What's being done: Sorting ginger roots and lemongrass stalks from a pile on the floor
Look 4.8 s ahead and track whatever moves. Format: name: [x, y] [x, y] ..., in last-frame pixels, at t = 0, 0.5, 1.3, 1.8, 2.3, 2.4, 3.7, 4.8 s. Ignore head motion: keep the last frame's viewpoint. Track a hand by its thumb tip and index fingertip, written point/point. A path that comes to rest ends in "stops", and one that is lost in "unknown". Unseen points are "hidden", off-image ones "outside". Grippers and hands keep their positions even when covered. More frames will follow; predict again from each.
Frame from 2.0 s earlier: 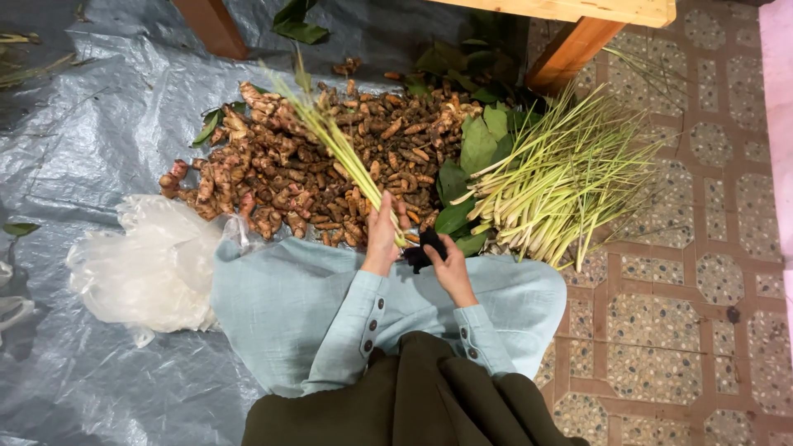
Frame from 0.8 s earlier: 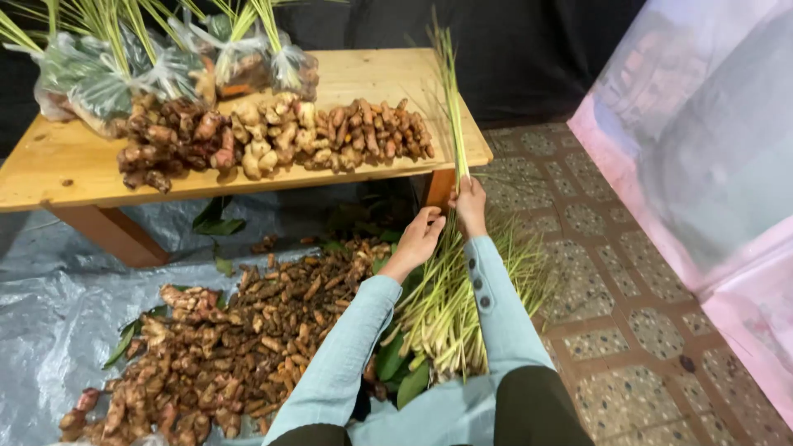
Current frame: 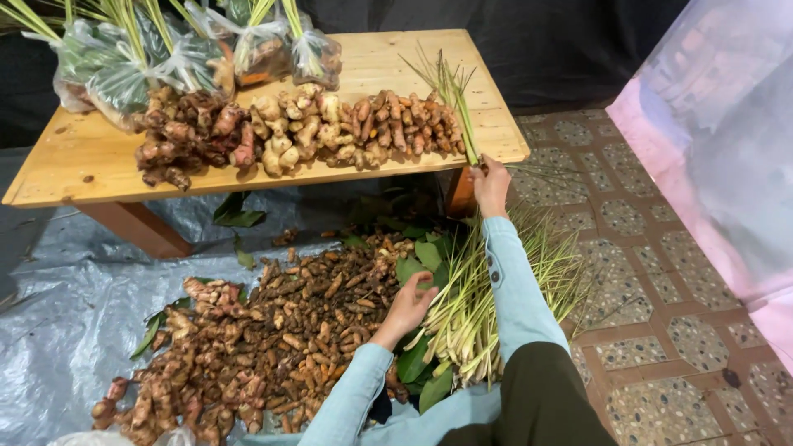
small bunch of lemongrass stalks: [461, 114] [460, 161] stops
black cloth: hidden hidden [408, 407] [433, 376] [390, 377] [401, 372] [403, 364] [382, 404]
lemongrass stalk: hidden hidden [434, 316] [445, 317] [423, 314] [423, 310] [402, 295] [338, 301]
left hand: [436, 290]/[430, 275] [405, 346]/[409, 339] [410, 359]/[404, 354] [417, 375]/[417, 369] [384, 397]/[383, 387] [382, 396]/[382, 388] [364, 384]/[374, 387] [381, 367]/[378, 357]
right hand: [468, 169]/[479, 155] [436, 315]/[436, 308] [424, 392]/[422, 390] [443, 374]/[444, 373] [398, 366]/[410, 353] [401, 356]/[417, 345] [390, 358]/[402, 337] [367, 394]/[370, 392]

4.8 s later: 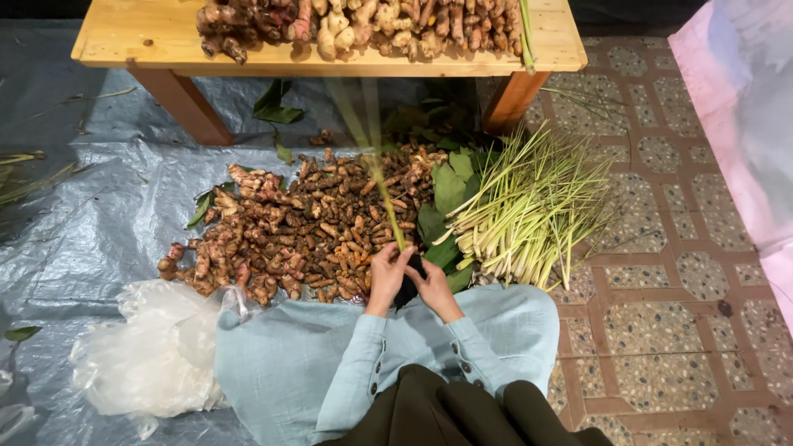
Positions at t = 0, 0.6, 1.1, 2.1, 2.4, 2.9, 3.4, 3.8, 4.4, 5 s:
black cloth: [411, 275] [409, 284] [407, 253] [481, 190] [490, 180] [412, 284] [448, 252] [476, 227] [521, 188] [505, 271]
lemongrass stalk: [379, 183] [363, 190] [439, 187] [464, 202] [446, 188] [348, 192] [458, 136] outside [538, 36] [538, 36]
left hand: [414, 245]/[411, 239] [393, 240]/[399, 226] [393, 263]/[395, 249] [400, 261]/[402, 279] [383, 260]/[394, 269] [386, 247]/[382, 234] [440, 219]/[436, 203] [439, 229]/[437, 218] [474, 244]/[469, 236] [489, 251]/[487, 250]
right hand: [400, 265]/[402, 265] [413, 257]/[411, 263] [399, 247]/[404, 239] [483, 171]/[486, 167] [503, 164]/[511, 155] [404, 258]/[403, 258] [458, 211]/[453, 210] [550, 70]/[546, 78] [528, 164]/[539, 151] [508, 286]/[516, 272]

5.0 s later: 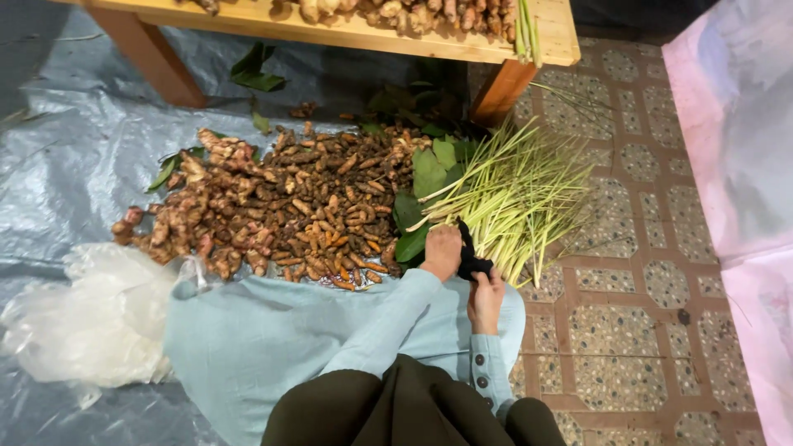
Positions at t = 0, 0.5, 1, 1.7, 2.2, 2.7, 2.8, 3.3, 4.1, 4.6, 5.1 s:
black cloth: [471, 258] [419, 262] [364, 256] [362, 237] [408, 185] [366, 223] [368, 223] [376, 236] [382, 250] [389, 263] [408, 263]
lemongrass stalk: hidden [414, 181] [401, 170] [415, 157] [421, 174] [396, 135] [396, 132] [364, 123] [342, 129] [339, 146] [405, 138]
left hand: [457, 236]/[455, 235] [367, 264]/[367, 259] [358, 258]/[352, 243] [358, 252]/[356, 238] [360, 253]/[359, 239] [358, 232]/[359, 226] [359, 232]/[359, 226] [375, 205]/[377, 201] [372, 208]/[384, 202] [387, 220]/[390, 207] [406, 223]/[412, 214]
right hand: [472, 273]/[482, 259] [436, 251]/[441, 243] [366, 243]/[359, 240] [354, 241]/[364, 229] [401, 169]/[403, 177] [356, 222]/[365, 223] [359, 218]/[363, 222] [362, 231]/[375, 232] [381, 240]/[383, 230] [400, 236]/[391, 242] [429, 243]/[418, 247]

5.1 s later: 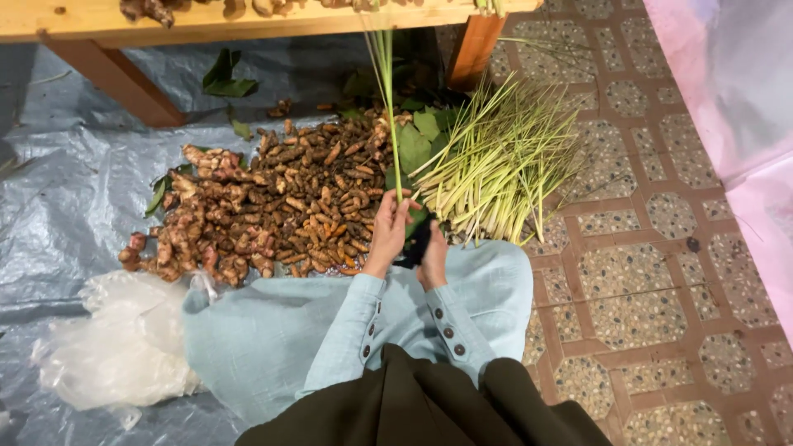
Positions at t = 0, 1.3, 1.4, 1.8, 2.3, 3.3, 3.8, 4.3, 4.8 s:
black cloth: [415, 243] [402, 236] [392, 239] [388, 225] [425, 155] [388, 212] [392, 206] [399, 203] [396, 213]
lemongrass stalk: [392, 118] [380, 154] [369, 154] [352, 158] [342, 147] [346, 133] [347, 134] [358, 132] [356, 135]
lemongrass stalk: hidden [440, 161] [426, 166] [409, 171] [413, 160] [409, 125] [420, 130] [435, 134] [430, 142]
left hand: [406, 203]/[411, 193] [391, 223]/[385, 216] [379, 228]/[373, 221] [360, 238]/[357, 231] [353, 229]/[350, 223] [370, 208]/[367, 205] [374, 208]/[371, 203] [382, 212]/[379, 208] [383, 213]/[380, 209]
right hand: [433, 220]/[423, 226] [403, 214]/[400, 218] [388, 222]/[388, 221] [388, 200]/[394, 201] [423, 126]/[424, 130] [393, 189]/[388, 190] [403, 201]/[399, 180] [401, 192]/[419, 179] [399, 197]/[402, 185]

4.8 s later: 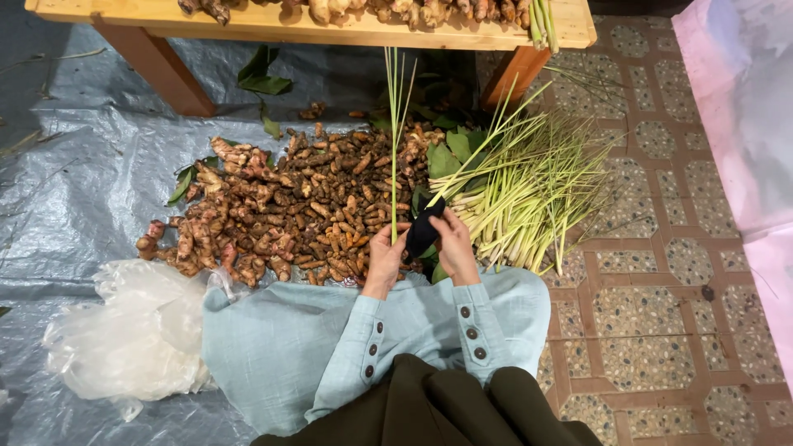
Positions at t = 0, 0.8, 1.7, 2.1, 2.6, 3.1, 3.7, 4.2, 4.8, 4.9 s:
black cloth: [424, 229] [418, 240] [435, 218] [448, 207] [488, 176] [503, 148] [429, 215] [464, 215] [515, 236] [514, 236]
lemongrass stalk: [395, 149] [391, 149] [439, 162] [441, 175] [447, 188] [418, 173] [429, 174] [442, 182] [500, 192] [502, 191]
lemongrass stalk: [468, 164] [467, 181] [472, 175] [472, 172] [472, 179] [414, 175] [425, 177] [438, 185] [505, 195] [506, 194]
left hand: [412, 229]/[410, 224] [410, 231]/[409, 227] [409, 239]/[417, 229] [410, 247]/[416, 248] [409, 250]/[414, 252] [379, 237]/[392, 262] [408, 235]/[418, 227] [432, 249]/[431, 238] [472, 240]/[465, 233] [474, 239]/[467, 232]
right hand: [429, 215]/[433, 202] [411, 232]/[418, 225] [430, 198]/[437, 198] [448, 184]/[452, 182] [490, 147]/[492, 150] [520, 134]/[523, 133] [414, 191]/[418, 192] [479, 193]/[481, 194] [543, 217]/[534, 220] [541, 221]/[533, 224]

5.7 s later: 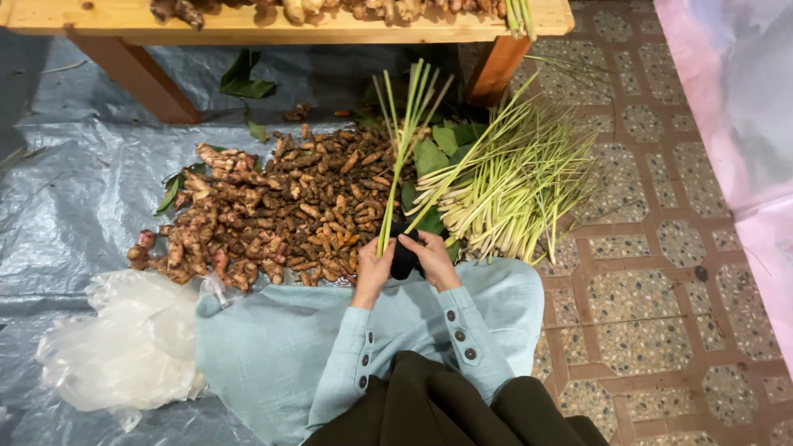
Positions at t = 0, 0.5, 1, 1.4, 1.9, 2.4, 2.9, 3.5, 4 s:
black cloth: [404, 256] [402, 239] [447, 191] [401, 226] [397, 241] [396, 259] [416, 241] [424, 206] [465, 179]
lemongrass stalk: [398, 167] [392, 171] [369, 182] [368, 176] [376, 174] [380, 165] [391, 154] [424, 173] [436, 192]
lemongrass stalk: [401, 170] [396, 173] [373, 184] [372, 178] [379, 176] [383, 167] [395, 156] [428, 176] [439, 194]
lemongrass stalk: [463, 166] [453, 174] [442, 190] [439, 148] [443, 155] [346, 161] [387, 157] [425, 180] [437, 197]
left hand: [395, 243]/[396, 243] [393, 244]/[391, 244] [378, 256]/[376, 258] [383, 247]/[381, 249] [384, 241]/[387, 241] [396, 235]/[392, 229] [383, 235]/[384, 245] [392, 243]/[384, 252] [402, 253]/[387, 261]
right hand: [398, 236]/[402, 233] [417, 214]/[420, 220] [453, 171]/[455, 177] [405, 219]/[407, 199] [398, 230]/[399, 221] [390, 258]/[387, 253] [422, 230]/[421, 227] [413, 200]/[415, 200] [462, 162]/[459, 166]

